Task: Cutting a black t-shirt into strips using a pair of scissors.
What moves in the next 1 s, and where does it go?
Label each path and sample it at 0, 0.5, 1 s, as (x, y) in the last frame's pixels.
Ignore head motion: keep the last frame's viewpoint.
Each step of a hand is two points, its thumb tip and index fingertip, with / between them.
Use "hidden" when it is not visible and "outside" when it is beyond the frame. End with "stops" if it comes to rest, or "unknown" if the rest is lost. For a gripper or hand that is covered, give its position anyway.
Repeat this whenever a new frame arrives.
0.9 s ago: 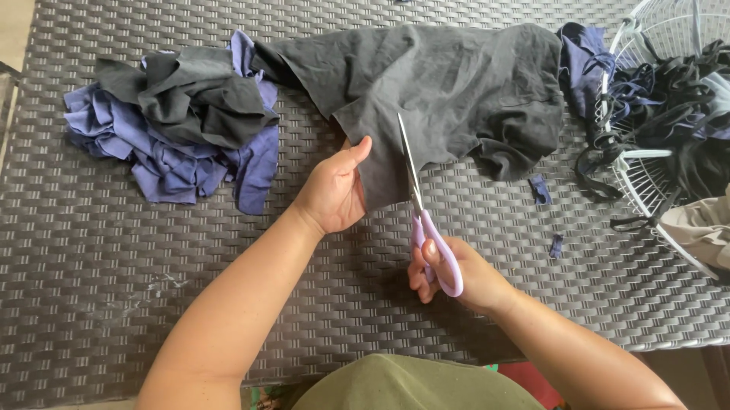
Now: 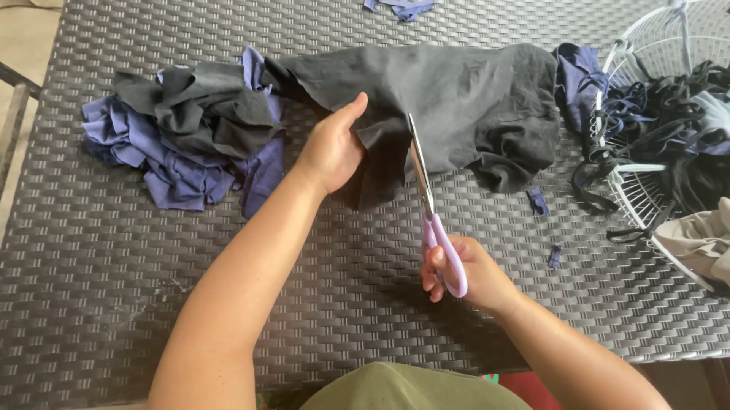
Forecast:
left hand: (355, 94)/(392, 103) (379, 116)/(387, 81) (390, 146)/(386, 104)

